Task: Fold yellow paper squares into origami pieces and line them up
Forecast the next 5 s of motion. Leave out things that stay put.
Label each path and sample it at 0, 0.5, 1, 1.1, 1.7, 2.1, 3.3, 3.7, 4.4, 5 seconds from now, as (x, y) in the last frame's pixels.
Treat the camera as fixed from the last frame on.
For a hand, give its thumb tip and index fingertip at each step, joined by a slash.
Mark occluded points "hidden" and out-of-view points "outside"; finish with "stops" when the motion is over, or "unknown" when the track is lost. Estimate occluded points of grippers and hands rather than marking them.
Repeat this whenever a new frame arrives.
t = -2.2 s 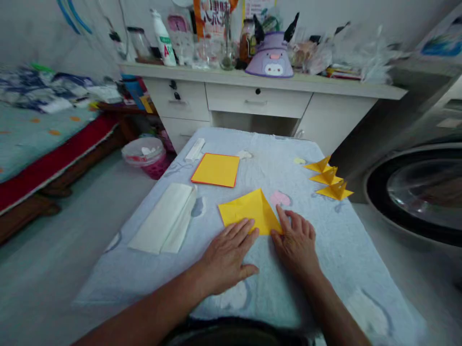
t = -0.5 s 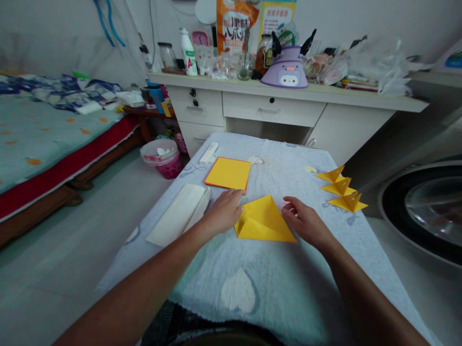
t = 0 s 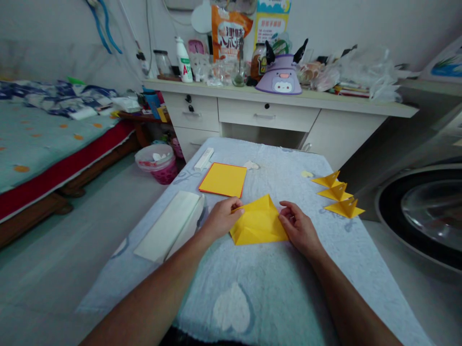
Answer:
creased yellow origami paper: (260, 223) (258, 207) (252, 205) (252, 206) (262, 207) (260, 206) (266, 217) (265, 222) (267, 250) (264, 229)
left hand: (241, 210)/(242, 212) (241, 202)/(239, 202) (235, 197)/(232, 195) (236, 197)/(233, 195) (241, 203)/(241, 200) (238, 197)/(234, 200) (239, 218)/(249, 209) (246, 225)/(258, 215) (252, 262)/(267, 244) (250, 237)/(254, 234)
right hand: (280, 215)/(278, 205) (283, 215)/(280, 201) (274, 215)/(281, 204) (278, 212)/(287, 200) (276, 213)/(278, 203) (277, 214)/(276, 202) (289, 221)/(284, 200) (287, 226)/(271, 211) (286, 265)/(266, 241) (285, 234)/(288, 242)

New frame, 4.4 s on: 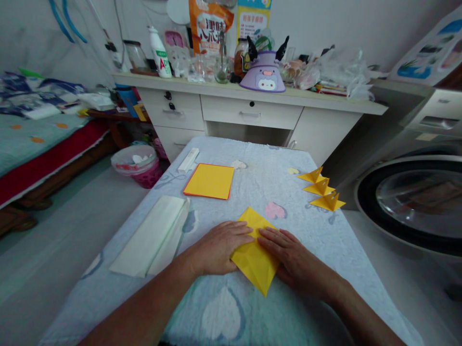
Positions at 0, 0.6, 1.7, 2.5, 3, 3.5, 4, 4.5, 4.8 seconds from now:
creased yellow origami paper: (256, 250) (253, 229) (252, 230) (259, 231) (262, 238) (262, 239) (259, 241) (256, 245) (255, 246)
left hand: (242, 264)/(256, 244) (239, 239)/(243, 236) (240, 225)/(241, 214) (251, 223)/(248, 232) (252, 229)/(250, 238) (252, 230)/(252, 235) (256, 227)/(257, 227) stops
right hand: (276, 263)/(256, 241) (274, 233)/(276, 241) (267, 229)/(264, 213) (267, 225)/(267, 232) (268, 223)/(267, 230) (269, 224)/(268, 232) (263, 228)/(263, 236) (260, 230)/(261, 239) (258, 233)/(259, 240)

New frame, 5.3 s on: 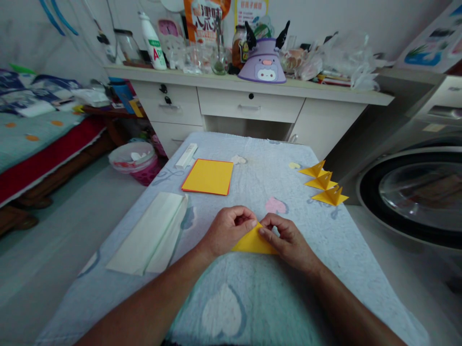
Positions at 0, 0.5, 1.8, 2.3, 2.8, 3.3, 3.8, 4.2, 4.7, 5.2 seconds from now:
creased yellow origami paper: (255, 242) (254, 242) (250, 228) (247, 225) (244, 224) (244, 224) (243, 219) (241, 224) (239, 224) (244, 225)
left hand: (257, 222)/(255, 225) (257, 223)/(254, 224) (242, 210)/(244, 213) (241, 210)/(242, 212) (240, 210)/(239, 211) (237, 209)/(239, 207) (241, 241)/(245, 240) (230, 271)/(232, 243) (223, 258)/(220, 243) (227, 267)/(231, 247)
right hand: (260, 229)/(260, 236) (260, 227)/(261, 235) (264, 222)/(262, 217) (258, 228)/(250, 225) (250, 240)/(245, 226) (248, 241)/(244, 226) (255, 235)/(245, 226) (251, 232)/(246, 225) (235, 233)/(246, 220) (247, 233)/(254, 211)

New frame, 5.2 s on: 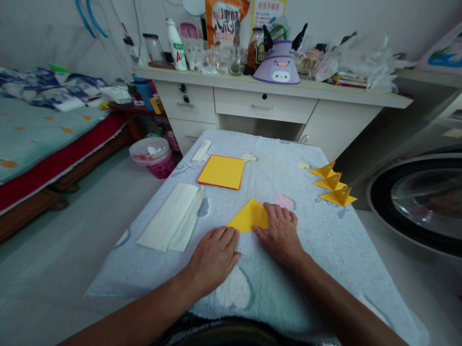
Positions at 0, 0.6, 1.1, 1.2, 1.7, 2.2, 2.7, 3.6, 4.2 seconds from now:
creased yellow origami paper: (253, 217) (255, 218) (257, 217) (256, 219) (270, 207) (262, 223) stops
left hand: (237, 253)/(240, 236) (224, 250)/(228, 238) (230, 233)/(233, 226) (231, 229)/(233, 229) (243, 194)/(241, 192) (247, 213)/(246, 198) (246, 217)/(247, 206) (243, 216)/(244, 205) (243, 218)/(247, 202)
right hand: (256, 225)/(263, 205) (294, 223)/(302, 203) (281, 224)/(280, 223) (282, 221)/(281, 224) (325, 200)/(302, 200) (287, 222)/(276, 216) (273, 231)/(263, 222) (288, 227)/(286, 212) (288, 225)/(282, 212)

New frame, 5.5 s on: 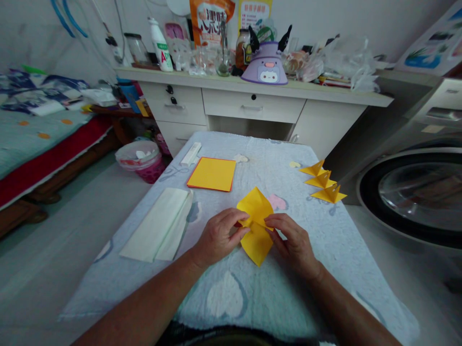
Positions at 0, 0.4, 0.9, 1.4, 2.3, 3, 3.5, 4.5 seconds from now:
creased yellow origami paper: (256, 226) (256, 226) (257, 231) (249, 227) (252, 221) (243, 212) (252, 230) (267, 232)
left hand: (245, 226)/(249, 220) (248, 229)/(251, 233) (253, 234)/(257, 233) (244, 218)/(244, 217) (249, 215)/(246, 214) (240, 204)/(235, 207) (246, 216)/(245, 218) (249, 226)/(252, 204)
right hand: (271, 230)/(264, 225) (270, 233)/(262, 231) (266, 234)/(258, 232) (273, 224)/(270, 208) (259, 235)/(255, 227) (265, 229)/(267, 217) (269, 232)/(265, 210) (276, 220)/(277, 221)

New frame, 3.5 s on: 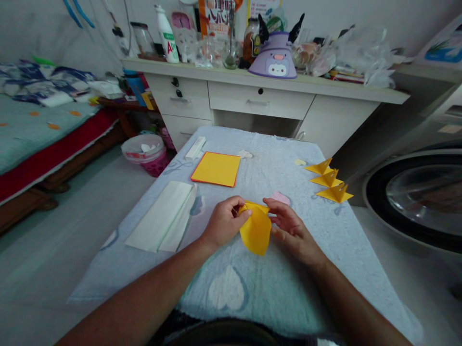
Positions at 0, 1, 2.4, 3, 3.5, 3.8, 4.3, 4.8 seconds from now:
creased yellow origami paper: (256, 226) (271, 228) (266, 235) (268, 228) (268, 229) (268, 228) (263, 221) (264, 221)
left hand: (250, 212)/(248, 214) (253, 222)/(257, 200) (247, 233)/(254, 240) (269, 253)/(249, 190) (268, 234)/(265, 217) (269, 233)/(263, 222) (265, 226)/(255, 216) (263, 218)/(258, 215)
right hand: (272, 228)/(269, 206) (280, 217)/(281, 218) (273, 223)/(273, 223) (277, 218)/(278, 221) (278, 219)/(278, 221) (278, 220)/(277, 221) (270, 226)/(268, 220) (269, 223)/(264, 220)

